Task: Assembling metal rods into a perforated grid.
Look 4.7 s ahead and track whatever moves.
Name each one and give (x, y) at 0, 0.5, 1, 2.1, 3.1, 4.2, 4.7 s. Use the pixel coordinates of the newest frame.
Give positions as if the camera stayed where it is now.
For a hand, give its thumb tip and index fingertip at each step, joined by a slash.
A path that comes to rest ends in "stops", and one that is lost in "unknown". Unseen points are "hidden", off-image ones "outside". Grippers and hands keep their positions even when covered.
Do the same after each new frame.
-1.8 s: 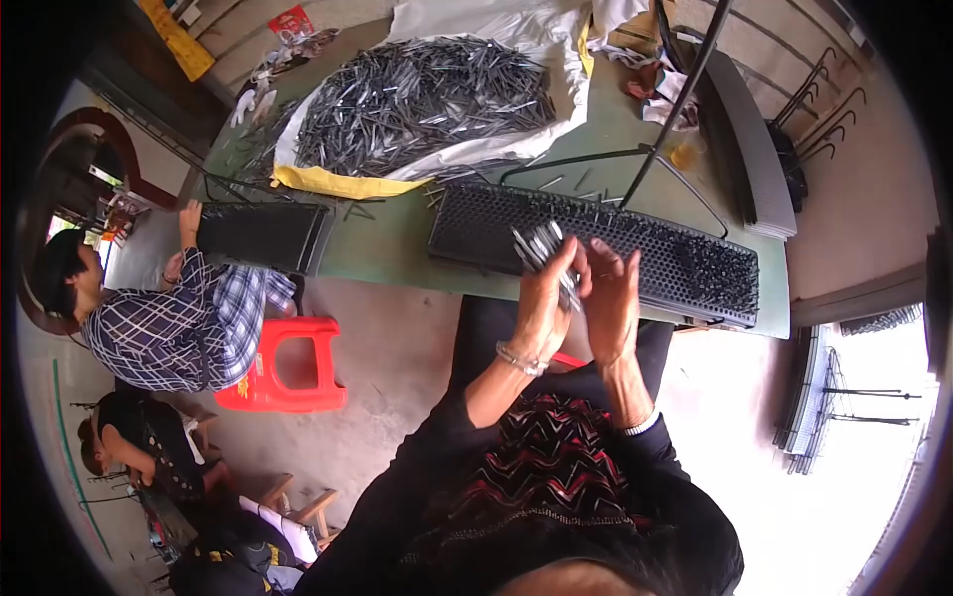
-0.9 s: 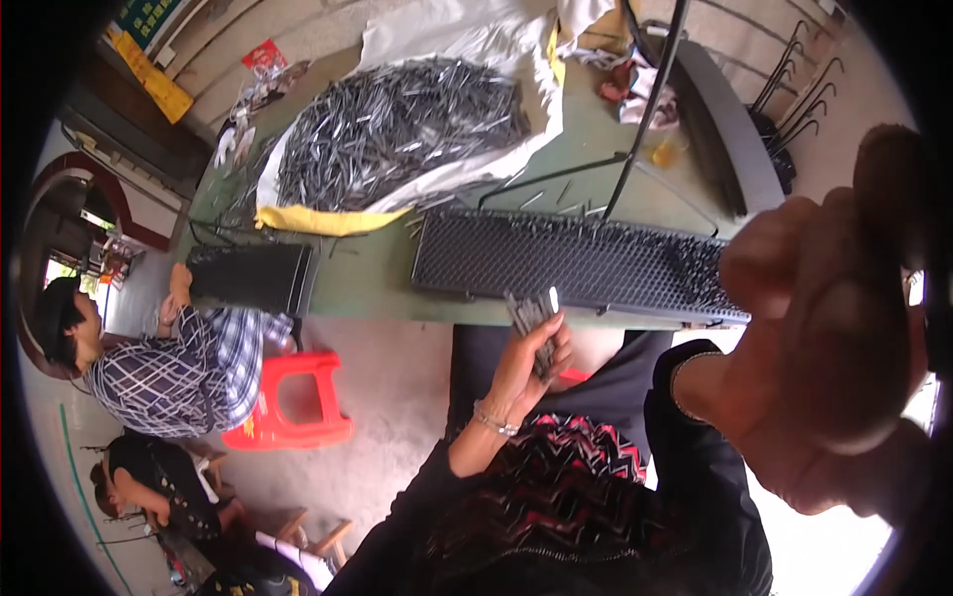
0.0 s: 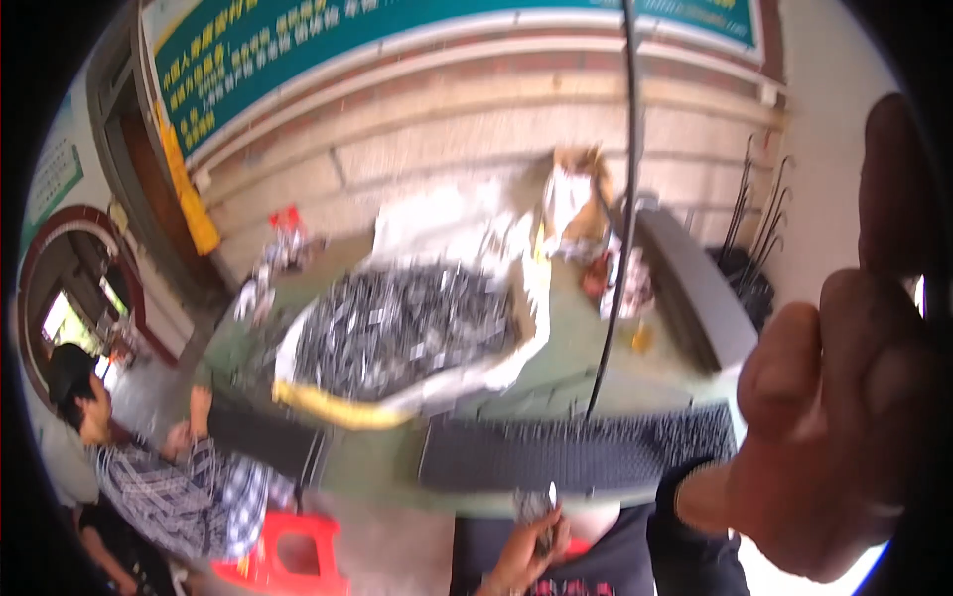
bundle of thin metal rods: (538, 511) (532, 504) (525, 495) (515, 492) (511, 479) (519, 491) (528, 497)
left hand: (557, 511)/(555, 524) (549, 499)/(557, 498) (547, 494)/(549, 492) (534, 485)/(536, 485) (523, 469)/(529, 469) (540, 483)/(545, 478) (542, 486)/(553, 482)
right hand: (792, 428)/(772, 326) (682, 415)/(619, 367) (553, 484)/(555, 480) (541, 433)/(548, 424) (541, 497)/(533, 484) (574, 429)/(573, 426) (560, 417)/(559, 412)

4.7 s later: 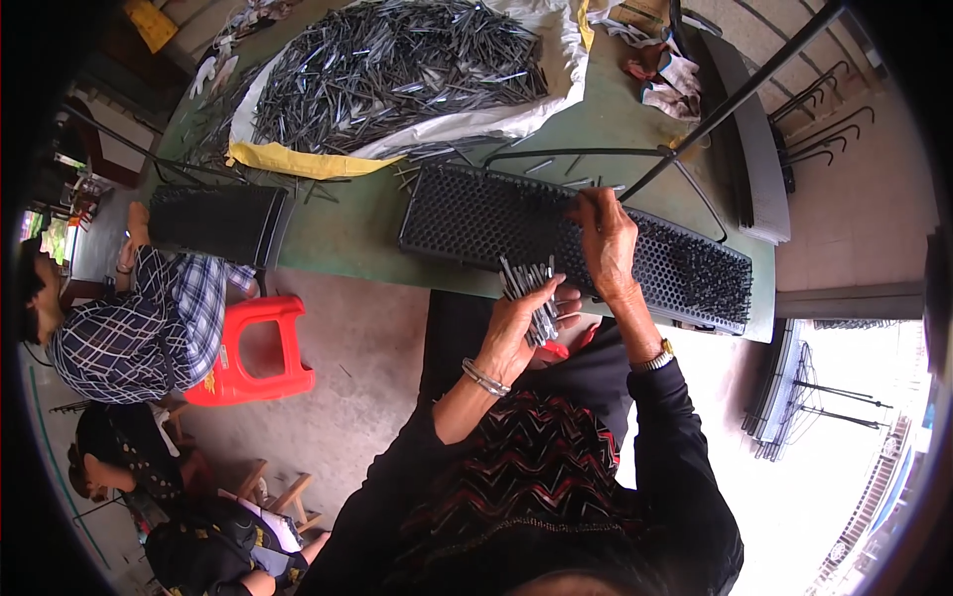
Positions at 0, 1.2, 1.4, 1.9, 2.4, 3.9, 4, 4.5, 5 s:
bundle of thin metal rods: (532, 291) (538, 287) (536, 280) (535, 278) (543, 280) (560, 293) (562, 295) stops
left hand: (552, 281)/(562, 278) (560, 277)/(565, 275) (559, 275)/(564, 274) (561, 271)/(565, 267) (569, 275)/(571, 272) (581, 284)/(589, 281) (582, 287)/(591, 284) (578, 292)/(589, 290) (579, 295)/(588, 294)
right hand: (586, 200)/(586, 194) (596, 204)/(598, 200) (582, 213)/(585, 205) (610, 225)/(612, 226) (593, 215)/(593, 205) (625, 211)/(624, 207) (623, 211)/(622, 206) (617, 208)/(617, 204) (614, 210)/(612, 203)

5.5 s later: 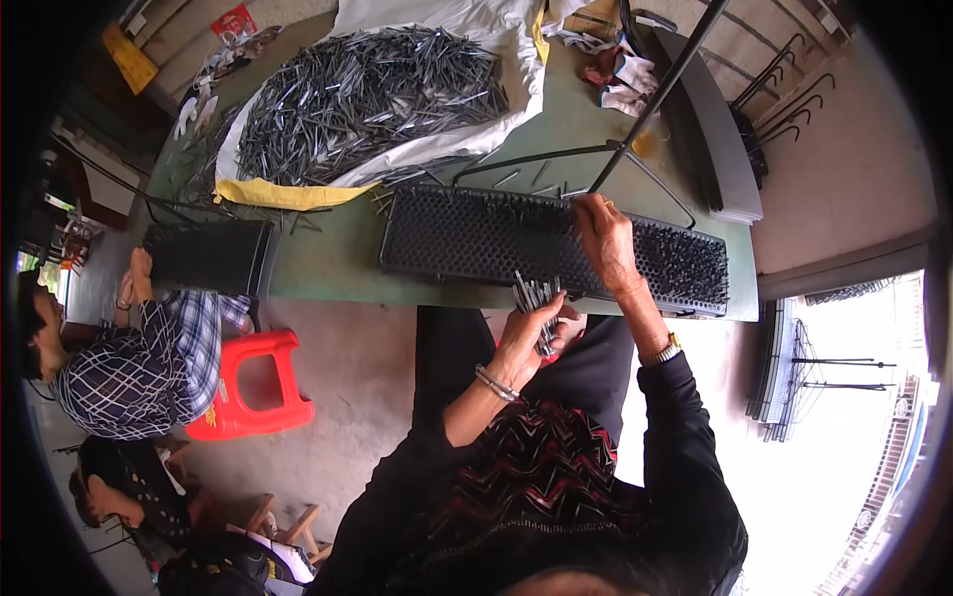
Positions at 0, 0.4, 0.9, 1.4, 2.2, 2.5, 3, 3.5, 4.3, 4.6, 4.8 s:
bundle of thin metal rods: (538, 302) (535, 305) (537, 302) (538, 296) (543, 291) (542, 293) (550, 292) (552, 296) (559, 297) stops
left hand: (559, 299)/(566, 298) (556, 299)/(562, 299) (557, 296)/(564, 295) (557, 287)/(563, 289) (569, 287)/(572, 290) (569, 290)/(571, 290) (571, 283)/(576, 281) (574, 290)/(580, 288) (585, 287)/(586, 289) (582, 289)/(591, 289) (580, 293)/(589, 291)
right hand: (580, 208)/(579, 203) (577, 210)/(575, 203) (567, 224)/(563, 213) (573, 233)/(576, 220) (581, 220)/(585, 214) (581, 260)/(586, 255) (613, 225)/(615, 219) (592, 229)/(595, 220) (624, 230)/(621, 230) (615, 220)/(615, 218) (617, 221)/(618, 218)

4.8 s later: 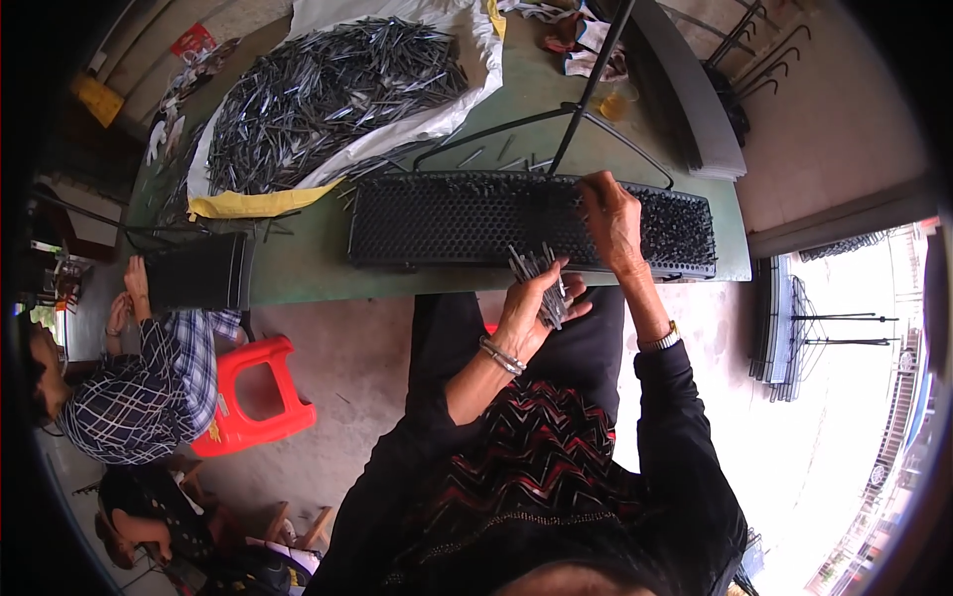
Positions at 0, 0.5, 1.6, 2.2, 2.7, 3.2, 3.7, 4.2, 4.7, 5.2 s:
bundle of thin metal rods: (539, 276) (534, 276) (542, 272) (540, 268) (543, 279) (537, 278) (533, 280) (553, 269) (556, 266) (558, 257)
left hand: (555, 265)/(565, 262) (556, 264)/(568, 267) (571, 263)/(574, 271) (570, 262)/(575, 268) (564, 266)/(575, 265) (562, 272)/(572, 275) (565, 277)/(571, 276) (578, 262)/(587, 266) (580, 260)/(587, 264) (584, 251)/(590, 256)
right hand: (587, 186)/(588, 183) (577, 185)/(576, 179) (579, 250)/(576, 252) (602, 218)/(599, 219) (603, 190)/(600, 186) (587, 196)/(585, 187) (571, 246)/(571, 236) (627, 198)/(625, 192) (594, 199)/(594, 186) (604, 234)/(604, 238)

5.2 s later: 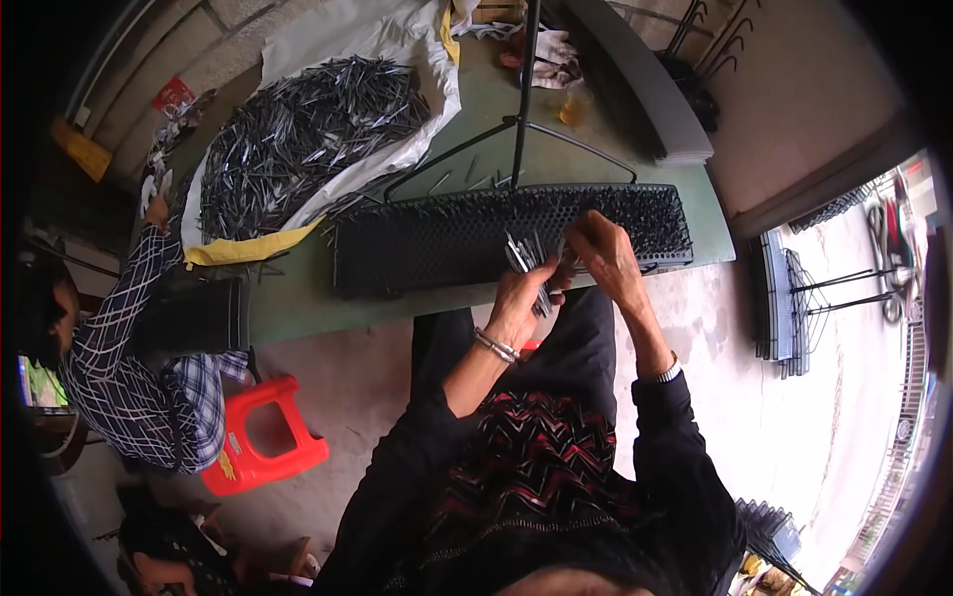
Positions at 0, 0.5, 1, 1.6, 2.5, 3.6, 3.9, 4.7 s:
bundle of thin metal rods: (530, 264) (535, 258) (542, 283) (541, 285) (540, 279) (543, 289) (547, 286) (544, 281)
left hand: (554, 254)/(562, 258) (559, 251)/(568, 260) (559, 273)/(570, 277) (558, 277)/(566, 278) (560, 271)/(570, 274) (563, 280)/(571, 285) (571, 284)/(575, 287) (564, 276)/(573, 282)
right hand: (571, 234)/(573, 239) (580, 230)/(580, 229) (585, 188)/(589, 184) (583, 191)/(588, 186) (574, 203)/(573, 195) (639, 244)/(637, 238) (586, 271)/(586, 267) (595, 193)/(601, 191)

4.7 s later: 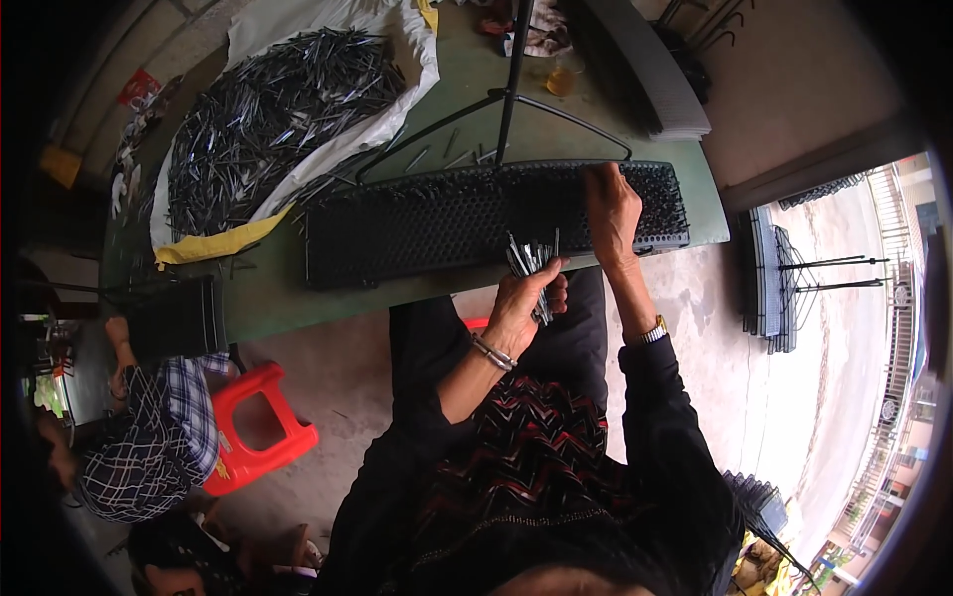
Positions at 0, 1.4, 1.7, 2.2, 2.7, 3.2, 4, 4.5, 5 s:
left hand: (555, 260)/(563, 265) (566, 255)/(570, 264) (575, 262)/(572, 274) (569, 260)/(569, 271) (563, 253)/(568, 261) stops
right hand: (589, 171)/(595, 169) (587, 182)/(590, 173) (575, 237)/(571, 234) (610, 179)/(614, 180) (590, 221)/(594, 217) (585, 251)/(581, 252) (623, 213)/(622, 213) (608, 192)/(610, 191) (602, 203)/(604, 189)

